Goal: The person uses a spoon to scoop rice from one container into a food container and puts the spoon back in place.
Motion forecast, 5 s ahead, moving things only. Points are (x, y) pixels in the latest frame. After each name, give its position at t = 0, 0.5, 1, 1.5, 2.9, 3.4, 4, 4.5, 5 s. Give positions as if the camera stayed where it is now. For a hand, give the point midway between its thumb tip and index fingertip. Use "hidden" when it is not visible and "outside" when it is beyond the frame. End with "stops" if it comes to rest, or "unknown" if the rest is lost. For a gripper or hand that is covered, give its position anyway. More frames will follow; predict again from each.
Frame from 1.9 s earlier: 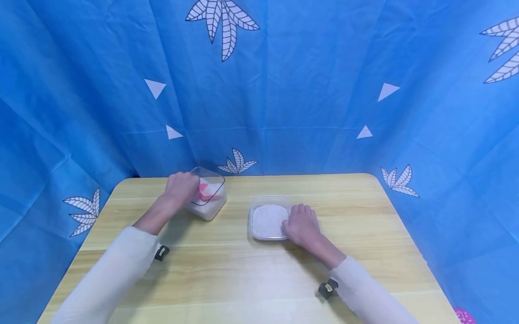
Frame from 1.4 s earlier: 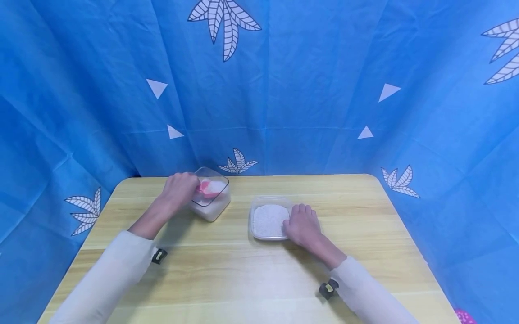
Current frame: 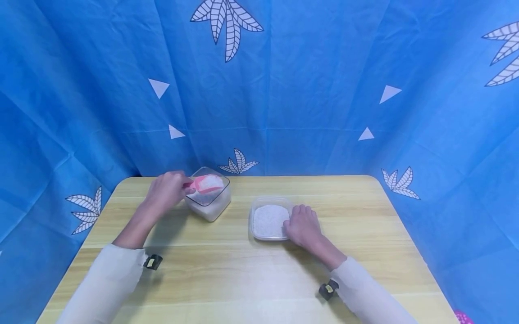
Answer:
pink plastic scoop: (206, 184) (209, 182) (218, 183) (226, 188) (243, 203) (242, 206) (246, 210) (249, 213) (248, 208)
left hand: (188, 187) (190, 185) (199, 186) (208, 193) (229, 206) (229, 207) (233, 210) (237, 212) (234, 207)

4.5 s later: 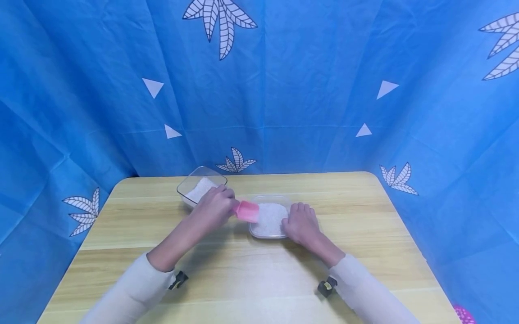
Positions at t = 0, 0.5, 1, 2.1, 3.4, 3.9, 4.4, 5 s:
pink plastic scoop: (247, 212) (245, 207) (226, 185) (203, 178) (186, 176) (191, 182) (195, 187) (199, 190)
left hand: (234, 211) (231, 207) (211, 188) (186, 182) (169, 179) (176, 182) (183, 185) (190, 189)

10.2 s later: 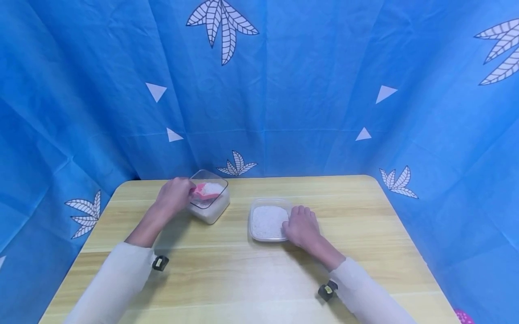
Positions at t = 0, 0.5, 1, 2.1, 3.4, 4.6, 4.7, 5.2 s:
pink plastic scoop: (206, 191) (206, 190) (205, 189) (206, 186) (232, 192) (253, 202) (255, 203) (260, 205)
left hand: (189, 192) (188, 191) (187, 190) (187, 190) (216, 195) (239, 206) stops

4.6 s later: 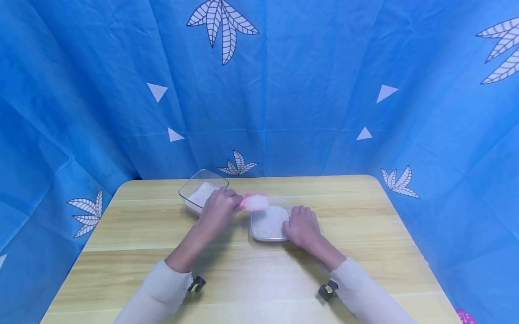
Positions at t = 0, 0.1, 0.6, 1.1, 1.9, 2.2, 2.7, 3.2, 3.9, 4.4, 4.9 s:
pink plastic scoop: (253, 202) (256, 203) (260, 204) (262, 205) (265, 205) (264, 203) (256, 194) (239, 184) (217, 176) (208, 179) (204, 181)
left hand: (240, 205) (241, 206) (244, 205) (245, 203) (250, 201) (248, 200) (238, 192) (222, 185) (198, 179) (191, 182) (187, 183)

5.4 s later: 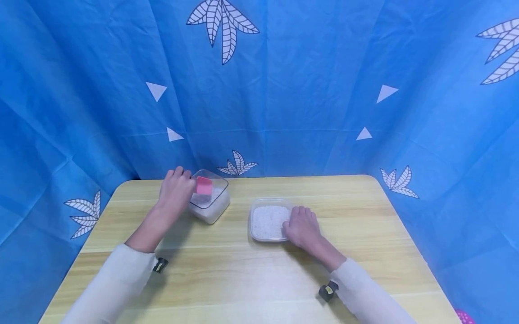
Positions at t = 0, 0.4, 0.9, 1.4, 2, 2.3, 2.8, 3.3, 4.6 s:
pink plastic scoop: (204, 185) (206, 189) (211, 191) (212, 193) (211, 195) (211, 194) (210, 194) (210, 194) (208, 190)
left hand: (186, 184) (191, 187) (197, 189) (202, 191) (201, 192) (202, 193) (200, 191) (200, 193) (190, 189)

